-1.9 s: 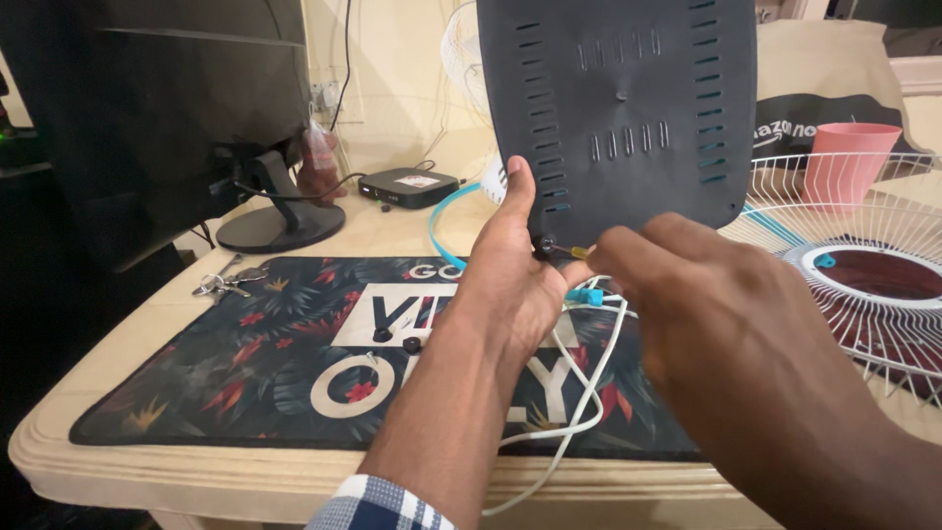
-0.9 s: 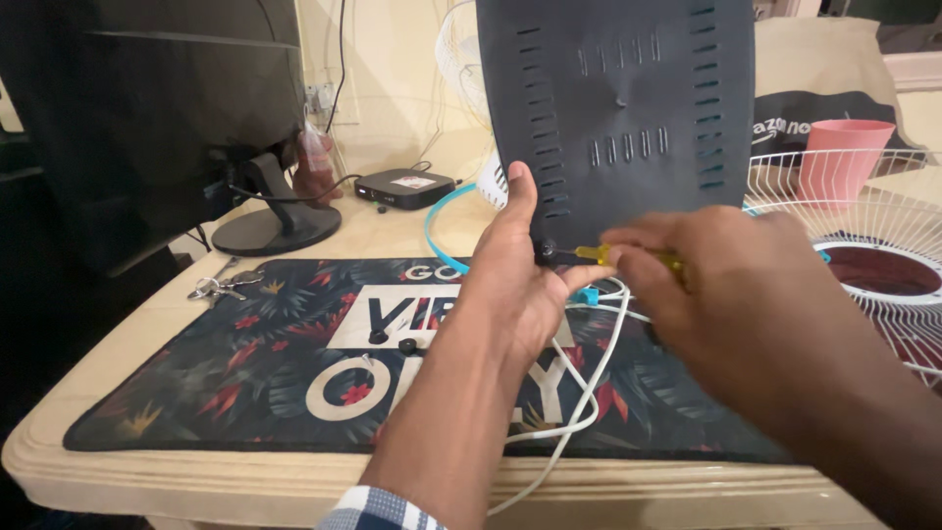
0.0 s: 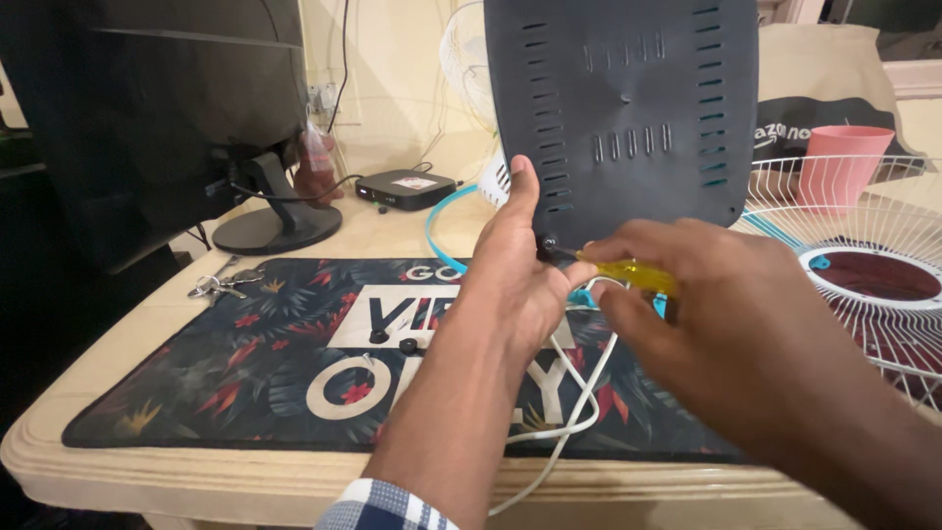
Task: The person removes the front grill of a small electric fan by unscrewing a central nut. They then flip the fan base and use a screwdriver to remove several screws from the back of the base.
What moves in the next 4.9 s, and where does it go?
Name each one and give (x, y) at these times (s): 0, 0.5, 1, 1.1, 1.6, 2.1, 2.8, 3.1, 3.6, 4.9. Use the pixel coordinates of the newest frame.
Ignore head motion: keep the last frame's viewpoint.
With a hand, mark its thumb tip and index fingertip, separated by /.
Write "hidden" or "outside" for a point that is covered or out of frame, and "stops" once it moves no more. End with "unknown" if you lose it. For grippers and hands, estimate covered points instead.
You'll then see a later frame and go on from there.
yellow-handled screwdriver: (621, 271) (622, 258) (625, 248) (625, 247) (575, 252) (604, 274) (586, 250) (623, 274) (609, 271) (641, 288)
right hand: (608, 290)/(594, 258) (637, 260)/(629, 266) (622, 242)/(626, 231) (608, 239)/(612, 227) (611, 300)/(586, 267) (619, 297)/(599, 270) (624, 280)/(604, 255) (619, 297)/(607, 247) (616, 278)/(624, 289) (647, 320)/(622, 269)

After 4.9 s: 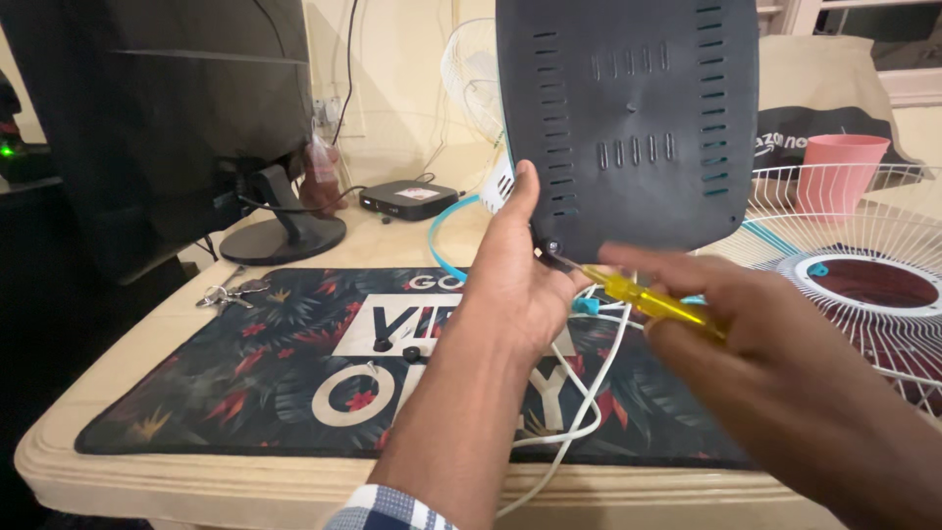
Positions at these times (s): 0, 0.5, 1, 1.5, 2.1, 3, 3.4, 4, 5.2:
yellow-handled screwdriver: (637, 294) (653, 254) (642, 255) (627, 240) (608, 256) (639, 251) (633, 245) (602, 243) (626, 255)
right hand: (643, 326)/(618, 275) (694, 269)/(676, 265) (684, 276)/(665, 257) (648, 256)/(643, 218) (655, 302)/(633, 274) (651, 265)/(635, 247) (651, 247)/(642, 255) (653, 288)/(616, 243) (640, 272)/(636, 251)

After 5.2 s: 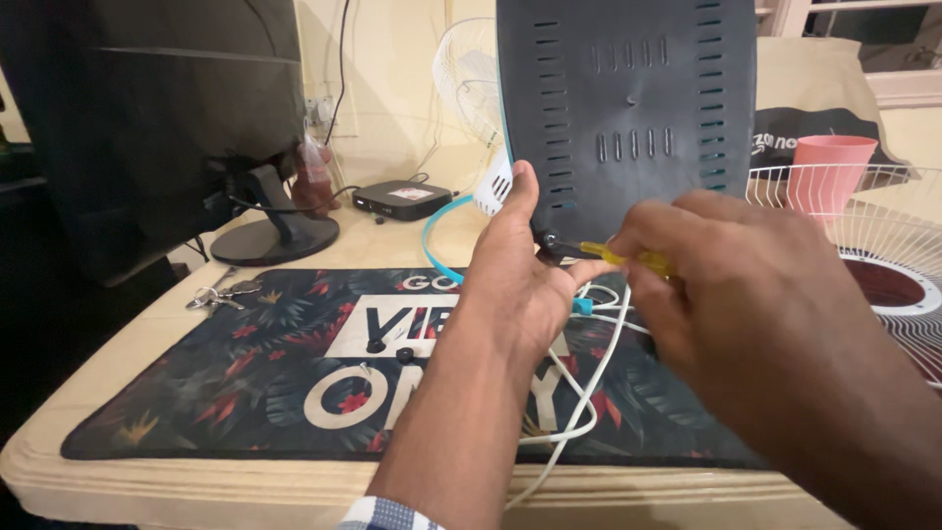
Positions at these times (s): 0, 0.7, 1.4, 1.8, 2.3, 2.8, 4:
yellow-handled screwdriver: (621, 256) (628, 236) (617, 249) (621, 243) (611, 250) (626, 255) (636, 252)
right hand: (636, 273)/(631, 252) (648, 262)/(640, 221) (635, 270)/(642, 243) (639, 254)/(640, 235) (634, 283)/(629, 255) (634, 276)/(634, 252) (652, 256)/(657, 249)

